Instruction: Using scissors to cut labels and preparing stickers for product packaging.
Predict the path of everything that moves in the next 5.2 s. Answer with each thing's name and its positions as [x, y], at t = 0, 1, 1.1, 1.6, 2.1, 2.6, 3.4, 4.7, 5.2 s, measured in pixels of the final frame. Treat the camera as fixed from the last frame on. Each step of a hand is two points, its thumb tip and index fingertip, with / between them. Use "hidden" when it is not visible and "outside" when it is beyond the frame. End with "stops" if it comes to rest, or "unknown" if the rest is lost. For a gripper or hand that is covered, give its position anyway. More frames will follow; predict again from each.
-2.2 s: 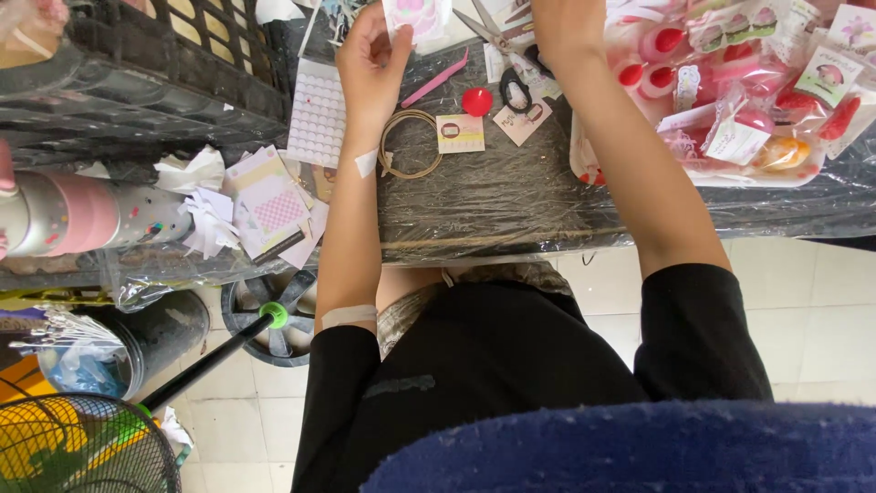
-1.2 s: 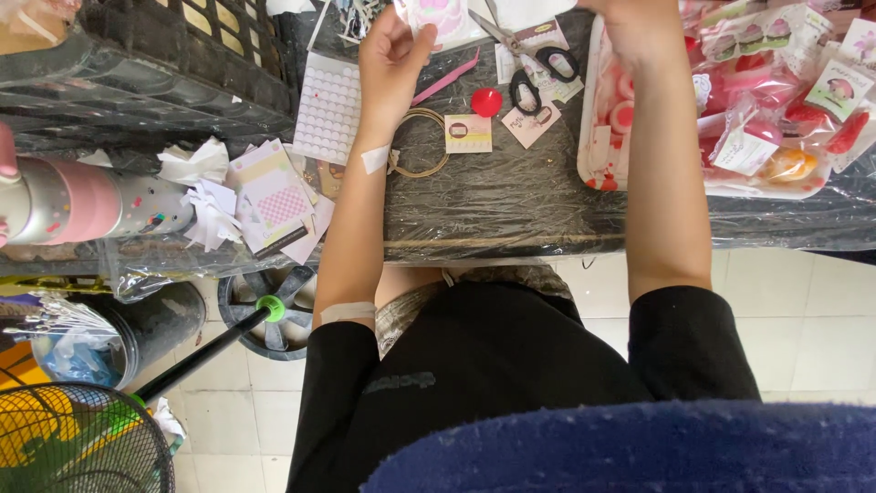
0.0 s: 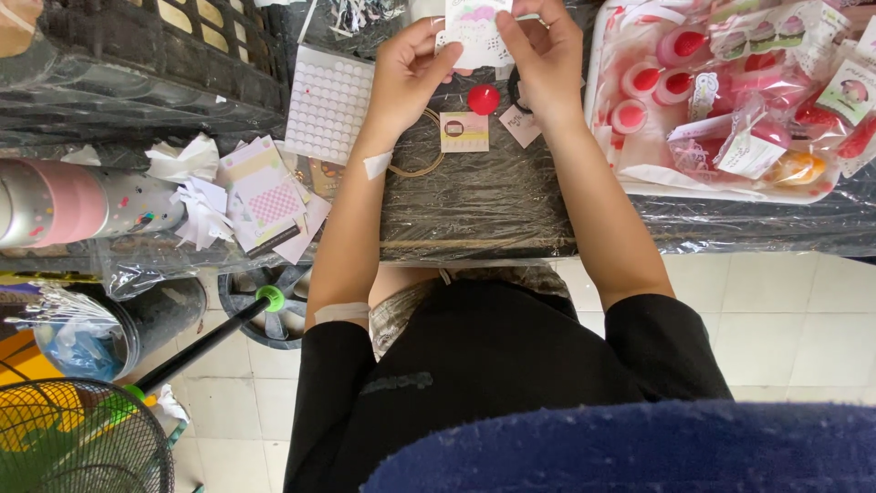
white label card with pink cake print: [476, 25] [531, 16] [531, 17] [485, 31] [486, 33] [484, 33] [510, 22] stops
white lace paper doily: [479, 52] [464, 35] [463, 34] [475, 54] [479, 59] [478, 58] [488, 60] [495, 65] [493, 69]
left hand: [456, 49]/[458, 24] [446, 40]/[451, 18] [445, 38]/[451, 18] [457, 54]/[460, 31] [448, 46]/[466, 38] [445, 42]/[467, 30] [462, 48]/[470, 38] [477, 64]/[476, 44] [467, 55]/[455, 23]
right hand: [503, 20]/[511, 9] outside outside/[569, 1] [523, 10]/[519, 11] [520, 12]/[521, 16] [517, 13]/[512, 19] outside/[556, 18] [547, 4]/[541, 11] [548, 3]/[542, 13]

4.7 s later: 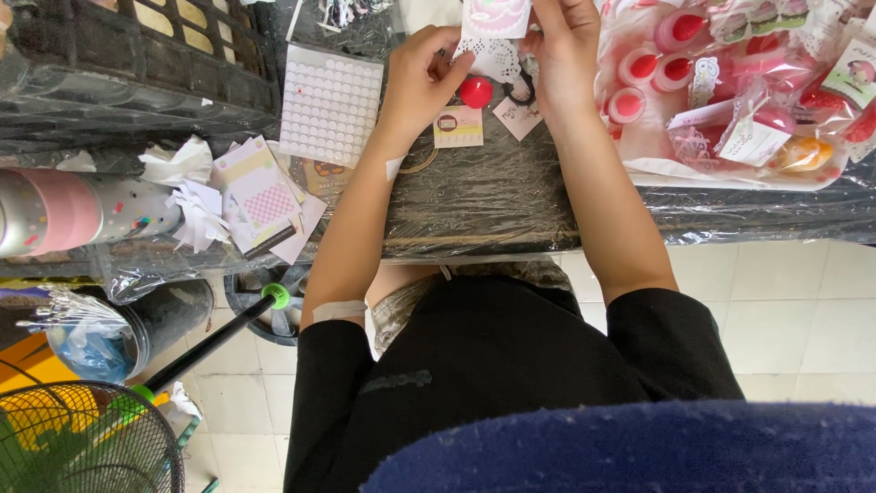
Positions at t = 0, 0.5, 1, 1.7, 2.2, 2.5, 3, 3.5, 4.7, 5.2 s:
white label card with pink cake print: [497, 15] [498, 16] [497, 16] [476, 22] [460, 21] [455, 23] [456, 25] [457, 24] [437, 24] [420, 21]
left hand: [471, 57]/[468, 36] [460, 48]/[446, 15] [455, 53]/outside [453, 41]/[455, 15] [434, 28]/[432, 2] [436, 27]/outside [437, 30]/[428, 0] [438, 30]/[430, 3] [422, 23]/outside [408, 16]/outside
right hand: outside outside/[536, 1] outside/[534, 1] outside [499, 10]/[497, 3] [489, 21]/[498, 20] [490, 23]/[498, 21] [489, 21]/[498, 22] [488, 22]/[491, 15] [483, 30]/[484, 23]

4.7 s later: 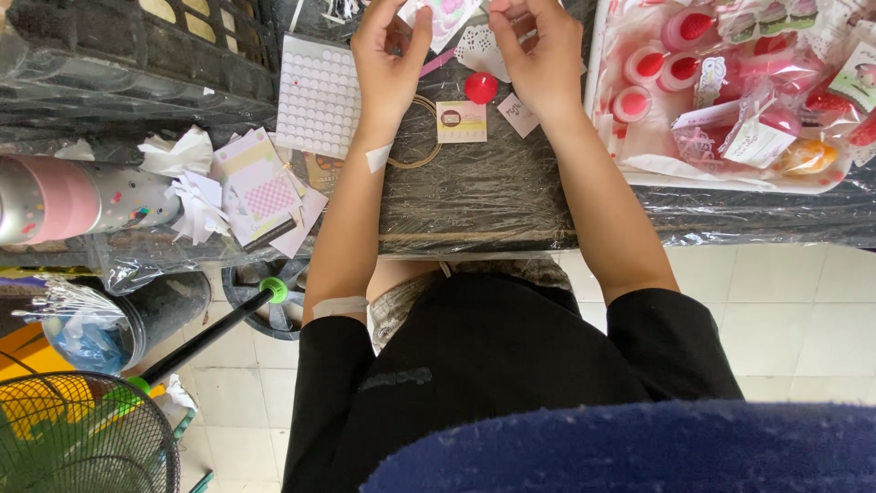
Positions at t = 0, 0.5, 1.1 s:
white label card with pink cake print: [442, 15] [425, 11] [416, 13]
left hand: [427, 14]/outside [413, 7]/outside [400, 11]/outside
right hand: [495, 14]/[498, 6] [489, 22]/[491, 15] outside

